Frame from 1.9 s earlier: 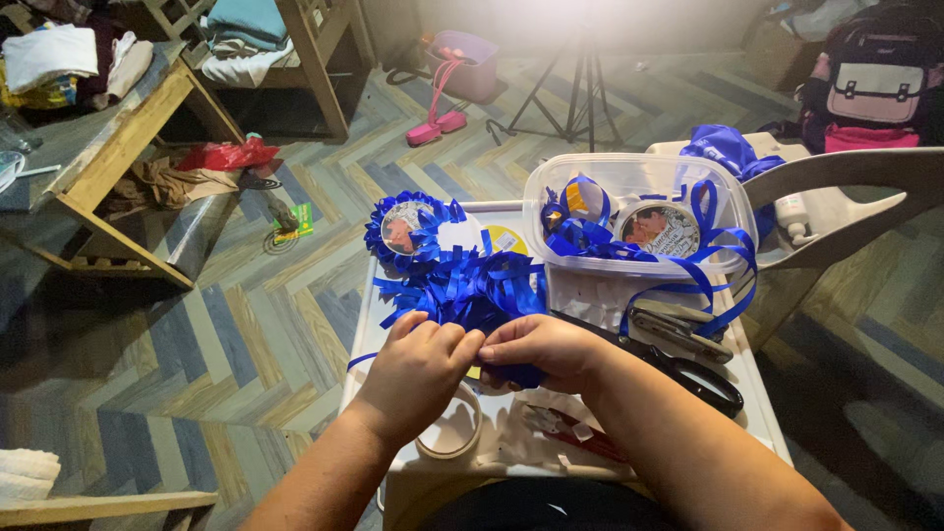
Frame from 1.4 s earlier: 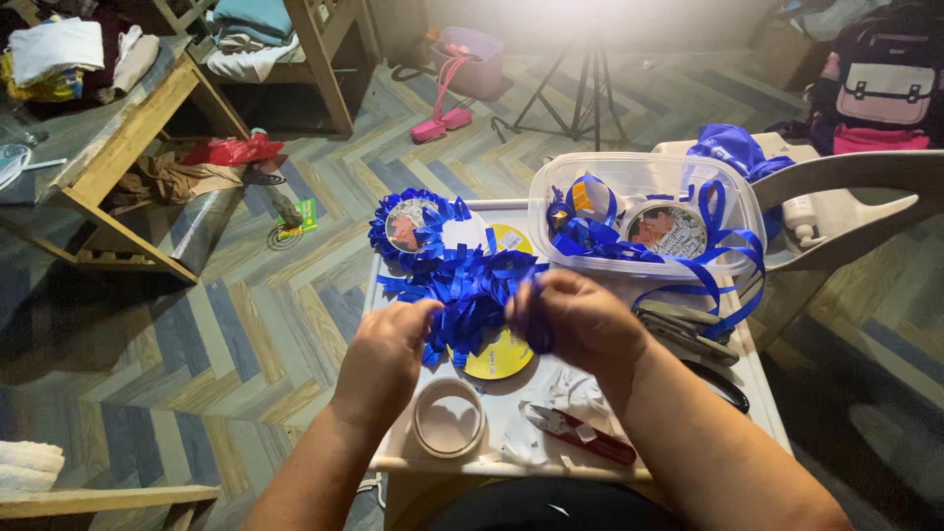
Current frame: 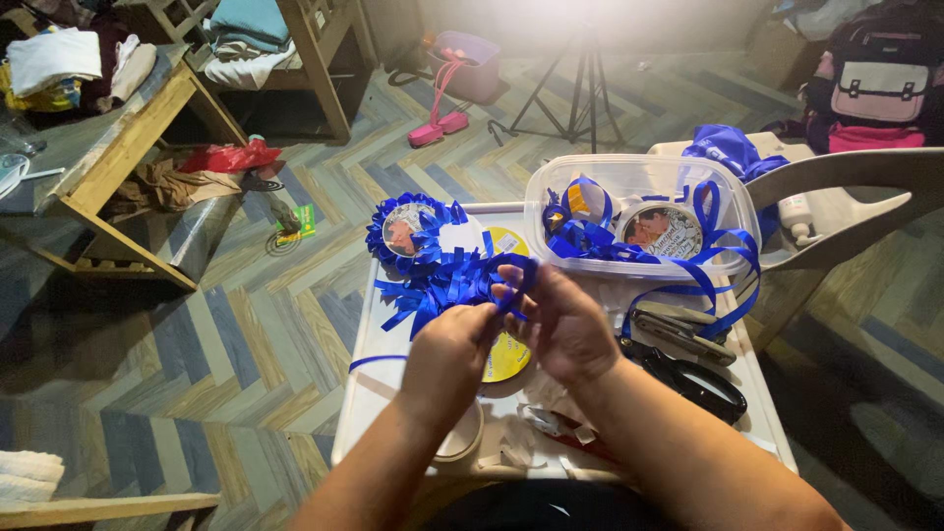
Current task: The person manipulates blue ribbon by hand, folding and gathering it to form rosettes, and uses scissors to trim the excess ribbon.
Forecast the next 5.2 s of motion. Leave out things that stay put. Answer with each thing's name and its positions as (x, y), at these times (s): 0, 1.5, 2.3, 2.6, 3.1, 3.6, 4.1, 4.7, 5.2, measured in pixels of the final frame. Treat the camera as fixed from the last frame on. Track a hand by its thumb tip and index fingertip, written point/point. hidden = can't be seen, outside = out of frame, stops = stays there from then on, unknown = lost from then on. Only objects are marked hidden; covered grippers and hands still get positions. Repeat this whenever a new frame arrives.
folded blue ribbon strip: (515, 292) (504, 300) (497, 299) (500, 303) (506, 312) (501, 330) (508, 291) (514, 291) (460, 321)
left hand: (496, 319)/(496, 309) (492, 327)/(499, 316) (495, 330)/(498, 326) (492, 335)/(494, 334) (480, 335)/(480, 324) (468, 343)/(486, 317) (498, 319)/(500, 297) (505, 321)/(502, 323) (456, 321)/(469, 334)
right hand: (546, 267)/(522, 270) (519, 281)/(508, 277) (514, 293)/(501, 288) (513, 297)/(503, 281) (534, 284)/(501, 292) (514, 327)/(503, 330) (532, 268)/(511, 261) (533, 275)/(519, 270) (694, 401)/(677, 354)

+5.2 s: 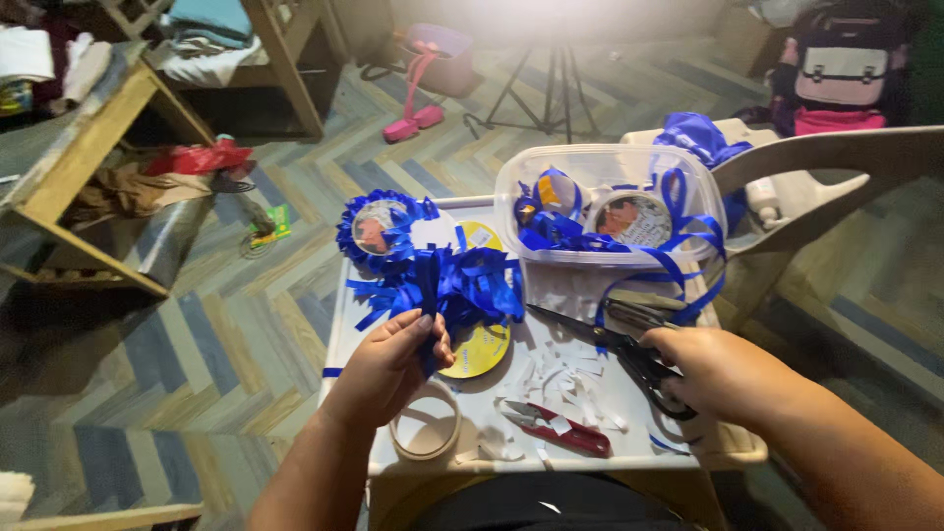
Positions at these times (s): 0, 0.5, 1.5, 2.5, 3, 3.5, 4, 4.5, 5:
folded blue ribbon strip: (429, 317) (420, 323) (433, 340) (486, 277) (502, 276) (485, 273) (464, 277) (478, 294) (459, 299)
large black-handled scissors: (622, 348) (626, 347) (549, 351) (544, 229) (536, 217) (545, 211) (610, 327) (592, 341) (599, 317)
left hand: (425, 317)/(438, 330) (414, 316)/(418, 334) (437, 330)/(442, 342) (475, 306)/(488, 325) (485, 303)/(503, 304) (476, 294)/(493, 288) (465, 317)/(483, 263) (480, 335)/(498, 281) (448, 321)/(461, 266)
right hand: (664, 389)/(647, 343) (656, 409)/(621, 331) (627, 348)/(543, 375) (523, 303)/(527, 254) (504, 274)/(514, 231) (528, 271)/(532, 236) (628, 401)/(607, 319) (604, 414)/(574, 337) (622, 400)/(610, 303)

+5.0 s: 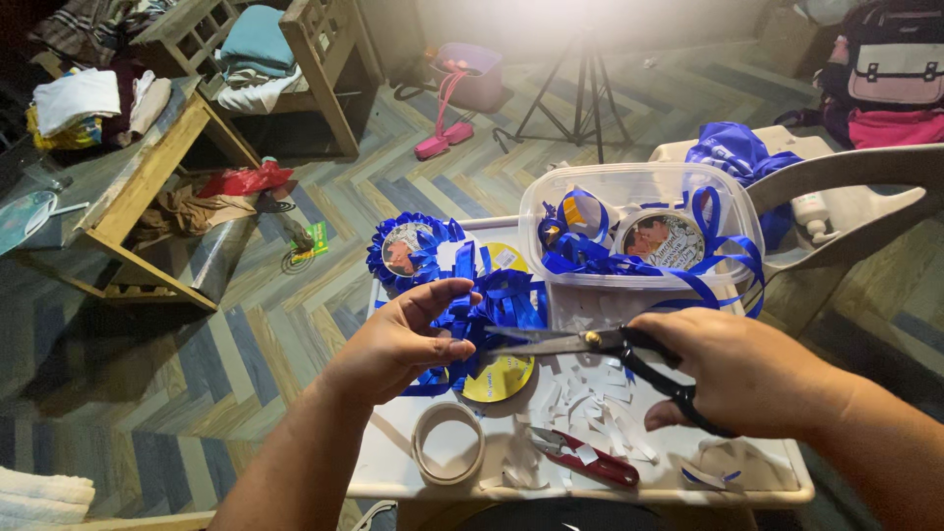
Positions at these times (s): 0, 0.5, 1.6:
folded blue ribbon strip: (468, 323) (474, 325) (486, 340)
left hand: (456, 347)/(471, 289) (469, 354)/(484, 296) (496, 374)/(506, 312)

